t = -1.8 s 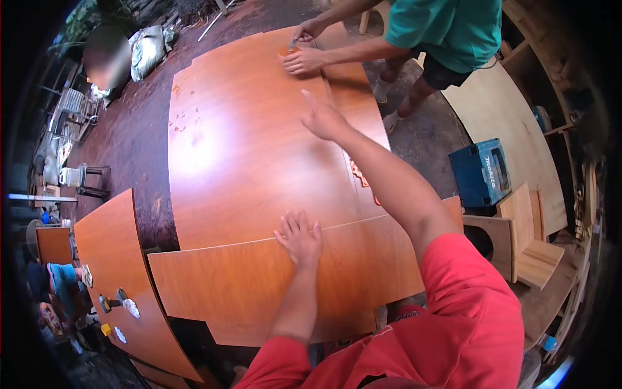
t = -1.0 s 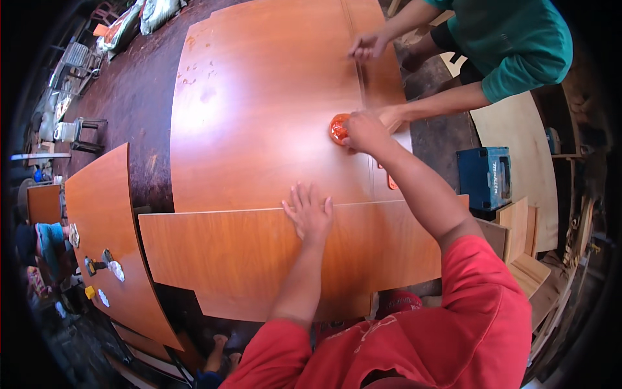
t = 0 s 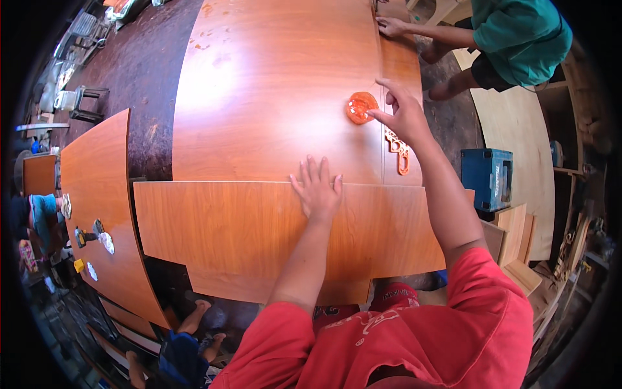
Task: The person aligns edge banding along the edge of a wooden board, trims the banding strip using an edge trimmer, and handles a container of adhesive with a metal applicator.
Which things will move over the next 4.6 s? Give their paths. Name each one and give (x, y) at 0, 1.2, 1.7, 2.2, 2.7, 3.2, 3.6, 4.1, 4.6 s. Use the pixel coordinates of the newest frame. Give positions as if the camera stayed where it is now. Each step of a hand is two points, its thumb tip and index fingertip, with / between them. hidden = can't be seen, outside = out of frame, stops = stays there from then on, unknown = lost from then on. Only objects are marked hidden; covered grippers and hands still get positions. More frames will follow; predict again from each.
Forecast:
right hand: (371, 116)/(377, 84) (559, 211)/(558, 164) (544, 236)/(525, 206) (499, 228)/(483, 212) (478, 209)/(465, 199) (477, 199)/(461, 192) (471, 215)/(458, 204) (467, 212)/(465, 197) (463, 214)/(459, 198)

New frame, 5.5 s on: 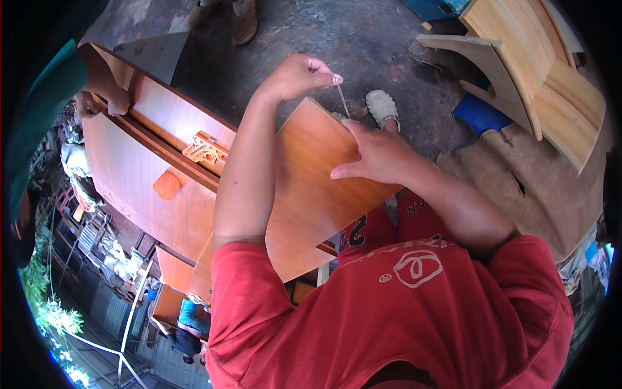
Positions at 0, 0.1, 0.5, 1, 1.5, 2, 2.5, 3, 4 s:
left hand: (339, 80)/(329, 80) (339, 79)/(330, 80) (340, 76)/(330, 79) (336, 79)/(327, 82) (330, 81)/(321, 83) (326, 80)/(320, 82) (328, 79)/(320, 82) (326, 80)/(320, 80) (331, 77)/(321, 80)
right hand: (336, 172)/(349, 123) (335, 171)/(349, 119) (343, 179)/(360, 132) (306, 146)/(332, 107) (296, 135)/(314, 94) (298, 135)/(313, 96) (332, 172)/(350, 115) (323, 158)/(338, 107) (355, 186)/(361, 130)

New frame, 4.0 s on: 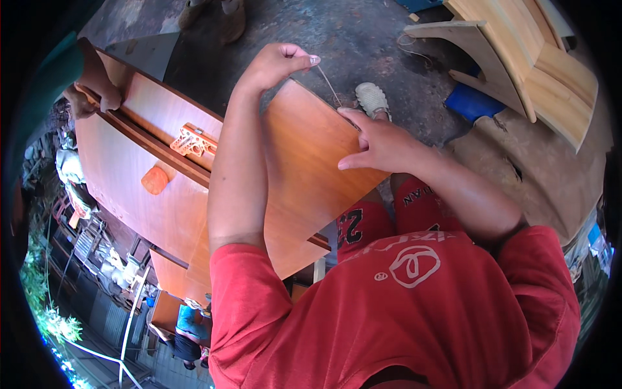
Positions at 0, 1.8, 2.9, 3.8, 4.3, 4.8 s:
left hand: (315, 61)/(306, 65) (290, 75)/(292, 76) (291, 90)/(294, 83) (292, 80)/(297, 79) stops
right hand: (343, 166)/(347, 112) (342, 130)/(349, 86) (311, 106)/(317, 65) (303, 98)/(317, 55) (319, 117)/(330, 68) (323, 101)/(318, 65)

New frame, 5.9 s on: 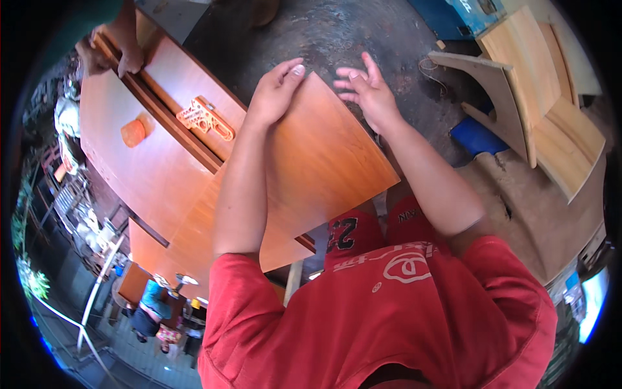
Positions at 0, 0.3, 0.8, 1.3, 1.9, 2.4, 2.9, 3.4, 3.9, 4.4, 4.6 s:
long orange-brown wooden board: (270, 187) (275, 190) (280, 189) (282, 188) (283, 183) (277, 183) (275, 182) (270, 188) (260, 185) (256, 177) (252, 178)
wood-grain edge banding strip: (358, 123) (361, 122) (366, 120) (366, 122) (366, 121) (362, 123) (359, 123) (361, 124) (368, 138) (375, 123) (377, 124)
left hand: (297, 63)/(300, 60) (315, 98)/(297, 79) (317, 96)/(293, 70) (319, 99)/(293, 70) (316, 99)/(298, 74) (313, 98)/(294, 75) (307, 95)/(291, 73) (311, 107)/(283, 79) (319, 144)/(300, 121) (358, 126)/(362, 107) (362, 120)/(366, 109)
right hand: (349, 70)/(360, 53) (325, 67)/(316, 75) (344, 85)/(331, 91) (326, 69)/(314, 79) (349, 96)/(334, 99) (359, 116)/(341, 112) (359, 121)/(347, 112) (391, 173)/(397, 137) (404, 159)/(413, 120) (422, 118)/(436, 86) (420, 116)/(434, 85)

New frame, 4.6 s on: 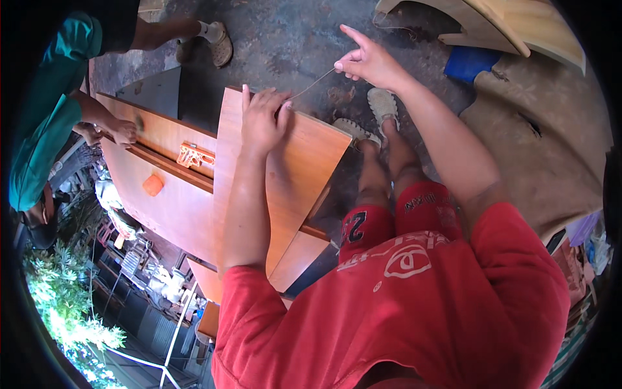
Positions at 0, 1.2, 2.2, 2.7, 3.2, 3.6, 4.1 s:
wood-grain edge banding strip: (294, 95) (288, 31) (295, 75) (288, 90) (282, 162) (313, 125) (434, 163)
left hand: (286, 100)/(286, 89) (222, 104)/(211, 97) (325, 94)/(329, 92) (304, 112)/(313, 114) (299, 182)/(300, 187) (320, 151)/(316, 168) (416, 193)/(403, 192)
right hand: (338, 65)/(342, 30) (360, 24)/(375, 7) (375, 117)/(361, 107) (372, 127)/(367, 112) (474, 105)/(480, 80) (523, 193)/(541, 178) (495, 272)/(493, 270)

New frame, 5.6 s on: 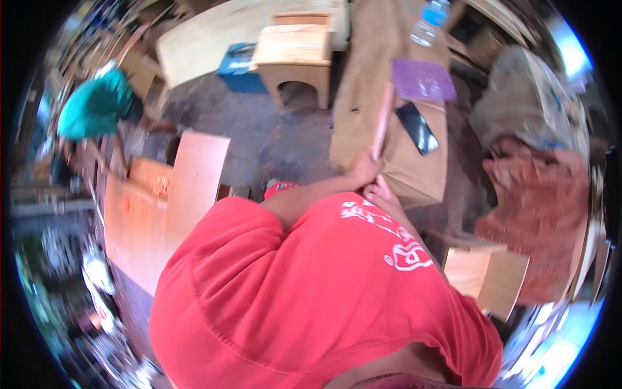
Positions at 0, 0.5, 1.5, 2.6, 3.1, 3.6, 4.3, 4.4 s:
wood-grain edge banding strip: (381, 131) (351, 136) (171, 205) (158, 202) (128, 184) (122, 129) (128, 105) (127, 108)
orange plastic edge trimmer: (162, 185) (162, 185) (162, 185) (157, 172) (138, 174) (135, 113) (141, 99) (139, 103)
left hand: (379, 158)/(377, 154) (353, 149)/(348, 152) (177, 206)/(179, 201) (164, 204)/(165, 199) (145, 180)/(152, 177) (133, 140)/(143, 137) (140, 117)/(145, 122) (140, 119)/(146, 126)
right hand: (368, 194)/(367, 173) (390, 171)/(403, 150) (178, 169)/(182, 165) (164, 151)/(155, 163) (133, 150)/(122, 150) (138, 116)/(142, 125) (145, 107)/(145, 113) (144, 110)/(144, 117)

